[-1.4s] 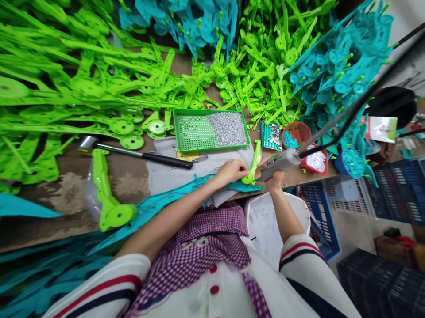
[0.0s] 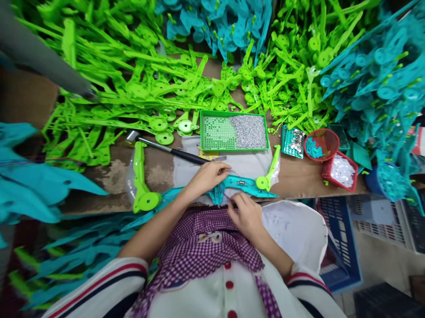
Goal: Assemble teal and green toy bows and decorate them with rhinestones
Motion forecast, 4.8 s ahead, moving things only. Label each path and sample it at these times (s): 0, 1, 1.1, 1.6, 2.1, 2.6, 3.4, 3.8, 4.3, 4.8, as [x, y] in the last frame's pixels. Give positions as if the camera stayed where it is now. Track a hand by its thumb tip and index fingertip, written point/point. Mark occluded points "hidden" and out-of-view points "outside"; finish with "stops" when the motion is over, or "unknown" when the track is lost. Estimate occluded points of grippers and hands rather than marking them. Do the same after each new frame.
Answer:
left hand: [228, 172]/[231, 168] [217, 184]/[218, 184] [216, 185]/[218, 184] [216, 190]/[216, 190] [216, 191]/[219, 187] [216, 188]/[217, 187] [216, 182]/[218, 184] [218, 182]/[218, 182] [216, 192]/[218, 192] [216, 191]/[219, 194]
right hand: [230, 202]/[230, 199] [227, 194]/[226, 192] [224, 186]/[221, 183] [208, 178]/[204, 183] [206, 182]/[197, 186] [196, 175]/[198, 178] [211, 203]/[214, 193] [214, 191]/[216, 189] [231, 190]/[228, 184] [232, 184]/[228, 178]

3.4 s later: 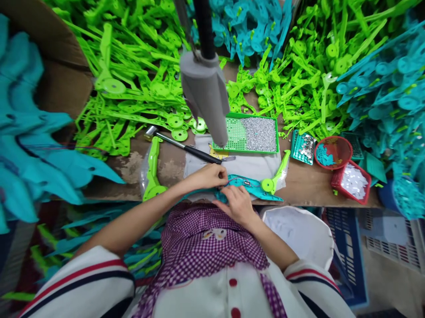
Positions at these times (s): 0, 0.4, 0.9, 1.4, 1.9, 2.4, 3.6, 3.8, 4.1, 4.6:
left hand: [224, 181]/[225, 183] [226, 181]/[225, 181] [223, 191]/[225, 191] [223, 190]/[226, 193] [223, 190]/[227, 193] [222, 192]/[226, 191] [230, 190]/[230, 188] [231, 184]/[229, 184] stops
right hand: [217, 202]/[221, 192] [221, 190]/[223, 188] [238, 191]/[235, 184] [239, 185]/[236, 178] [233, 180]/[229, 177] [230, 179]/[230, 179] [229, 180]/[230, 178] [230, 179]/[230, 178] [231, 178]/[230, 176] [230, 178]/[226, 175]

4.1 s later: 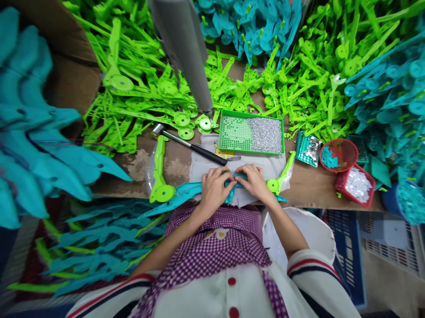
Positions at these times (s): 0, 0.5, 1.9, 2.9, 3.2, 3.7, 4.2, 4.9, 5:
left hand: [236, 181]/[233, 181] [235, 181]/[233, 182] [234, 201]/[237, 185] [233, 196]/[236, 183] stops
right hand: [236, 178]/[235, 175] [235, 178]/[231, 174] [238, 177]/[237, 174] [244, 178]/[243, 176] [248, 182]/[247, 178] [257, 186]/[257, 184] [252, 182]/[251, 185] [253, 181]/[253, 180] [254, 183]/[255, 181]

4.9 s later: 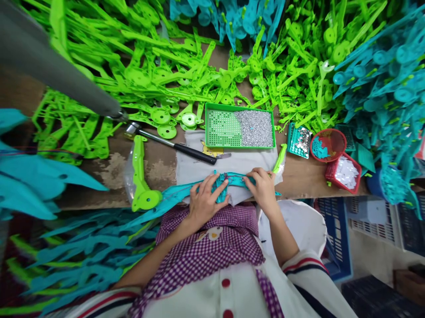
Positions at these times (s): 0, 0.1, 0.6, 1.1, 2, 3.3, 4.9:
right hand: [245, 178]/[246, 177] [247, 180]/[248, 178] [249, 177]/[250, 181] [249, 177]/[249, 180] [249, 177]/[250, 180] [229, 187]/[224, 176] [226, 12]/[237, 8]

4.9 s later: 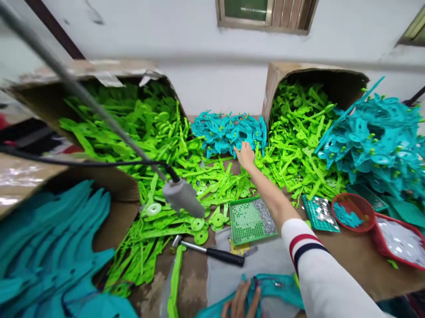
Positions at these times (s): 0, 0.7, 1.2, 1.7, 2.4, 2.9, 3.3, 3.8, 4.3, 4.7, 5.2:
teal bow body with green arms: hidden [253, 288] [250, 296] [253, 283] [249, 293] [248, 295] [254, 296] [250, 296] [253, 303] [254, 303] [252, 307]
teal bow cover half: hidden [261, 134] [252, 218] [241, 214] [242, 196] [264, 221] [274, 271] [266, 300] [258, 304] [255, 306] [253, 309]
right hand: [239, 149]/[244, 144] [270, 152]/[270, 151] [256, 238]/[261, 226] outside/[163, 300] [255, 188]/[248, 180] [282, 217]/[278, 202] [299, 271]/[290, 245] [290, 295]/[280, 268] [281, 294]/[273, 268] [278, 295]/[270, 270] [275, 299]/[269, 273]

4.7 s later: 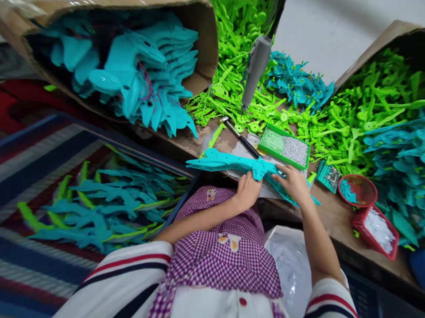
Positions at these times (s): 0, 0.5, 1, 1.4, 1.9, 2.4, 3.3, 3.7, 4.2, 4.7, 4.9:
teal bow cover half: [259, 167] [257, 169] [255, 169] [254, 169] [257, 161] [257, 153] stops
small green peg: hidden hidden hidden hidden hidden hidden [362, 229] [321, 163] [320, 153] hidden hidden
right hand: [274, 175]/[275, 165] [271, 175]/[273, 166] [269, 176]/[268, 171] [269, 175]/[269, 170] [301, 176]/[298, 172] [314, 164]/[314, 158] [363, 233]/[362, 233] [320, 163]/[317, 164] [318, 155]/[315, 153] [293, 169]/[290, 169] [293, 168]/[289, 168]

